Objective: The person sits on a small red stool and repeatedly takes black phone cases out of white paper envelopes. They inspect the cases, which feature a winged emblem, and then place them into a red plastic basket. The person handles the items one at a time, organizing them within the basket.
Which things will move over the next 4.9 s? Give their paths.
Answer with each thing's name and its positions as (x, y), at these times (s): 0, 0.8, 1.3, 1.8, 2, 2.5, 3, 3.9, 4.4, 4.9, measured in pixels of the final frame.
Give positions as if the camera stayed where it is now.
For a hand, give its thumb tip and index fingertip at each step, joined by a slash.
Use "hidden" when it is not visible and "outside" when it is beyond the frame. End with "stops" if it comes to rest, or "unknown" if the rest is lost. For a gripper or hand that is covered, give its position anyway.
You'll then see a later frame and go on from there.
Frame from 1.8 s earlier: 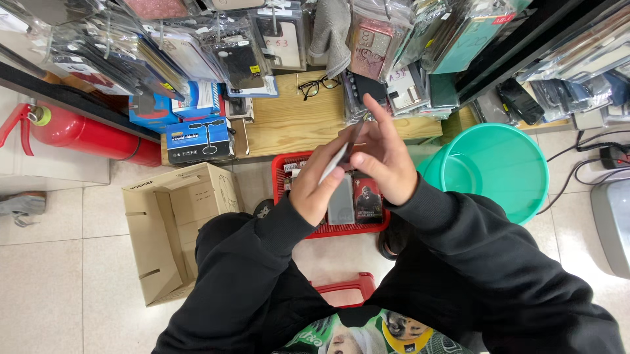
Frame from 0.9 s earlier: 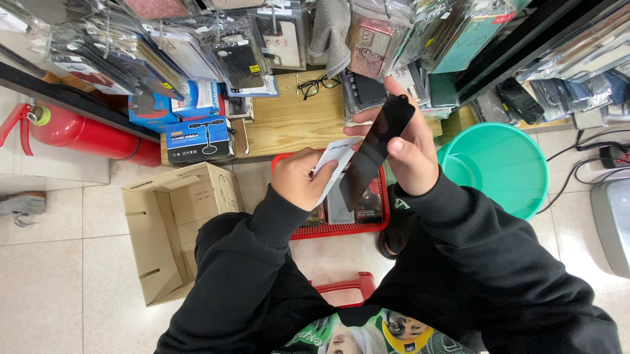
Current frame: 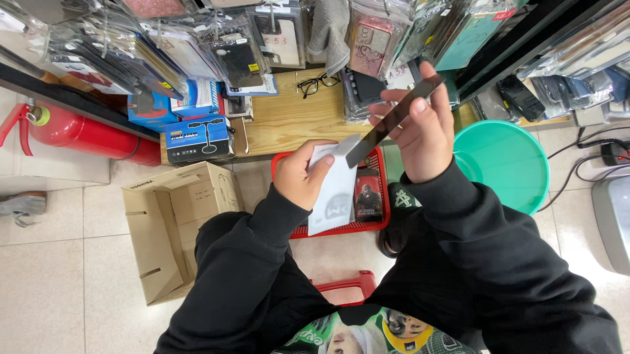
black glossy phone case: (394, 120) (388, 121) (362, 135) (333, 142) hidden hidden hidden hidden hidden hidden
white paper envelope: (334, 188) (322, 164) (330, 164) (329, 184) (328, 186) (339, 182) (309, 159) (344, 179) (338, 192) (309, 160)
left hand: (329, 157)/(333, 145) (333, 157)/(333, 155) (335, 161)/(338, 158) (318, 152)/(317, 161) (321, 152)/(320, 161) (345, 166)/(338, 161) (301, 130)/(296, 143) (331, 159)/(317, 175) (338, 154)/(328, 173) (281, 132)/(287, 125)
right hand: (415, 102)/(420, 67) (419, 99)/(427, 72) (373, 127)/(404, 83) (336, 162)/(335, 128) (336, 169)/(334, 147) (346, 160)/(346, 144) (319, 207)/(316, 202) (344, 148)/(341, 165) (347, 150)/(349, 171) (321, 176)/(324, 188)

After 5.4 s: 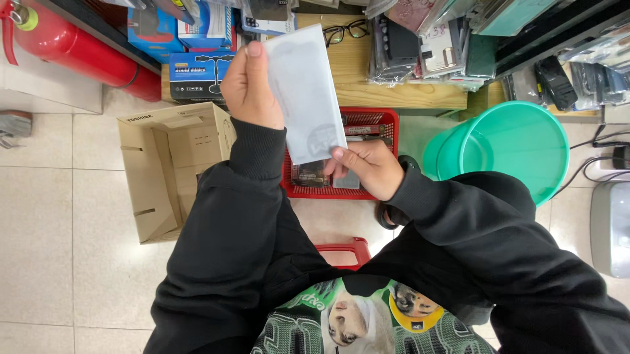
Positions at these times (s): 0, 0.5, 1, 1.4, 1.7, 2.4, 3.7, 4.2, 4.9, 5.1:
white paper envelope: (303, 94) (265, 115) (304, 147) (318, 132) (327, 135) (322, 136) (324, 146) stops
white paper envelope: (346, 180) (346, 180) (346, 180) (346, 180) (346, 180) (346, 180) (346, 180) (346, 180) (349, 151) (361, 109)
left hand: (253, 49)/(273, 74) (202, 44)/(230, 45) (250, 58)/(260, 61) (269, 57)/(274, 61) (278, 61)/(282, 63) (284, 65)/(289, 71) (292, 70)/(296, 73) (293, 70)/(297, 74) (300, 72)/(305, 75) (297, 75)/(298, 71)
right hand: (336, 151)/(326, 171) (322, 136)/(316, 141) (318, 176)/(319, 181) (322, 171)/(321, 184) (325, 173)/(325, 179) (321, 173)/(325, 178) (333, 175)/(356, 161) (333, 173)/(358, 170) (341, 167)/(350, 162) (344, 124)/(348, 118)

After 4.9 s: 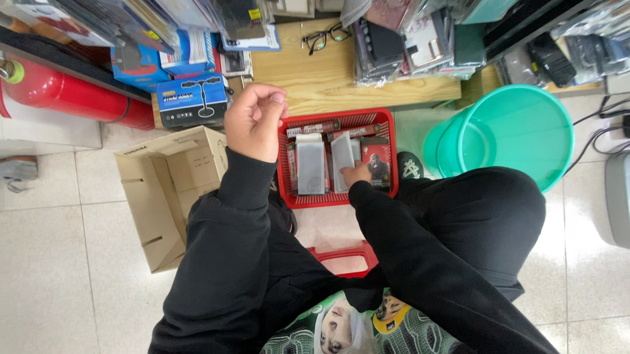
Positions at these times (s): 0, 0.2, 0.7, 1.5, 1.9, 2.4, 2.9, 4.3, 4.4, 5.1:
white paper envelope: (343, 161) (344, 119) (363, 133) (354, 155) (344, 156) (377, 192) (398, 214) (344, 193) (363, 250) (310, 125)
black phone case with winged emblem: hidden hidden hidden (339, 89) (328, 79) (377, 122) (423, 122) (369, 184) (358, 176) (343, 173)
left hand: (280, 94)/(285, 95) (278, 95)/(278, 92) (311, 117)/(337, 74) (295, 117)/(380, 130) (318, 134)/(372, 121) (367, 164)/(388, 157) (388, 186)/(419, 176) (342, 141)/(396, 154) (326, 130)/(385, 141) (302, 124)/(348, 108)
right hand: (342, 172)/(350, 165) (338, 131)/(341, 123) (363, 150)/(352, 145) (345, 192)/(348, 198) (348, 194)/(340, 195) (413, 126)/(383, 114) (461, 78)/(447, 82) (404, 111)/(359, 106) (402, 126)/(367, 98) (360, 199)/(332, 139)

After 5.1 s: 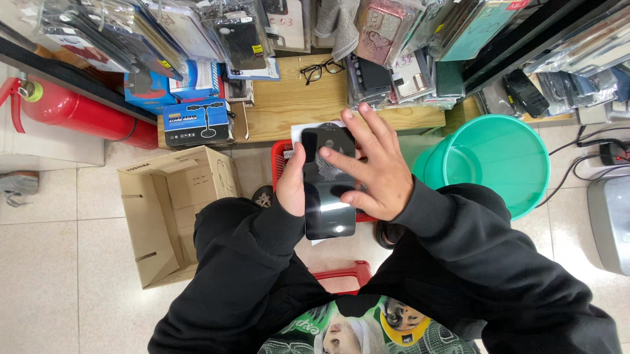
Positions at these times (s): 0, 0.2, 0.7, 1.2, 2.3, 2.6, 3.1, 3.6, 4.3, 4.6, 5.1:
white paper envelope: (297, 135) (283, 129) (255, 114) (298, 134) (299, 136) (310, 142) (268, 123) (306, 144) (315, 148) (296, 141) (290, 136)
black phone case with winged emblem: (329, 182) (319, 175) (297, 161) (327, 182) (327, 185) (332, 191) (305, 166) (330, 187) (335, 192) (327, 184) (326, 180)
left hand: (294, 139)/(334, 126) (275, 133)/(328, 123) (254, 128)/(316, 122) (293, 140)/(346, 134) (291, 141)/(330, 129) (307, 149)/(349, 145) (266, 131)/(327, 134) (306, 145)/(333, 140) (309, 154)/(363, 161) (297, 148)/(350, 148) (301, 143)/(340, 137)
right hand: (344, 205)/(320, 153) (335, 229)/(306, 180) (331, 272)/(291, 235) (347, 212)/(317, 165) (339, 219)/(310, 172) (357, 188)/(333, 138) (320, 272)/(286, 232) (339, 224)/(307, 180) (360, 190)/(341, 133) (365, 178)/(348, 122) (365, 174)/(348, 121)

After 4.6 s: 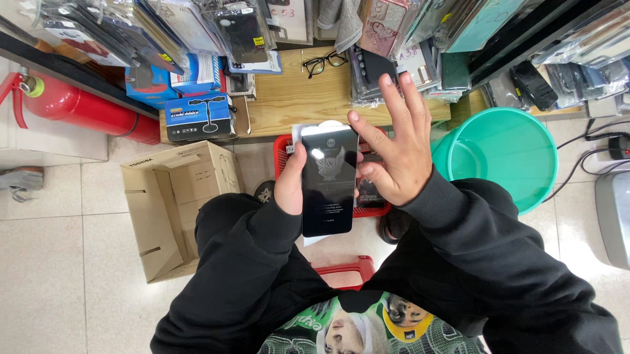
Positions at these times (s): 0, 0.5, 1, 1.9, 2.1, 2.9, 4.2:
white paper envelope: (297, 136) (291, 131) (251, 116) (275, 175) (297, 204) (298, 202) (326, 185)
black phone case with winged emblem: (329, 179) (329, 175) (297, 155) (287, 145) (277, 146) (284, 148) (339, 169)
left hand: (298, 143)/(352, 142) (303, 137)/(342, 132) (256, 129)/(309, 117) (238, 126)/(248, 93) (225, 125)/(242, 90) (231, 126)/(253, 97) (364, 194)/(350, 124)
right hand: (368, 174)/(351, 116) (368, 169)/(350, 114) (357, 197)/(324, 152) (334, 244)/(304, 204) (341, 231)/(314, 188) (341, 235)/(317, 190) (368, 198)/(340, 152)

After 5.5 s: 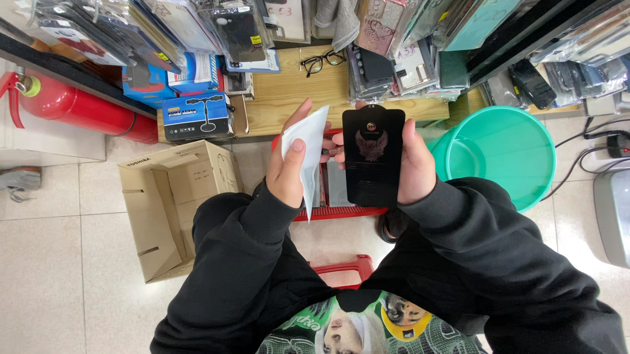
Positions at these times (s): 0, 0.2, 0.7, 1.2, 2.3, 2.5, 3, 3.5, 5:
white paper envelope: (309, 157) (313, 158) (312, 153) (318, 155) (335, 161) (336, 162) (338, 170) (337, 170) (342, 167)
black phone case with winged emblem: (373, 156) (373, 156) (376, 151) (371, 155) (380, 159) (382, 158) (399, 140) (410, 122) (377, 131)
left hand: (301, 142)/(308, 104) (316, 136)/(331, 112) (298, 135)/(310, 140) (309, 131)/(310, 147) (338, 159)/(333, 156) (337, 159)/(334, 156) (335, 153)/(336, 149) (335, 153)/(336, 152) (345, 160)/(347, 161)
right hand: (411, 123)/(355, 107) (409, 123)/(353, 109) (411, 113)/(356, 106) (402, 128)/(365, 97) (405, 142)/(384, 92) (410, 134)/(387, 89) (439, 110)/(416, 71) (462, 92)/(439, 70) (385, 121)/(402, 96)

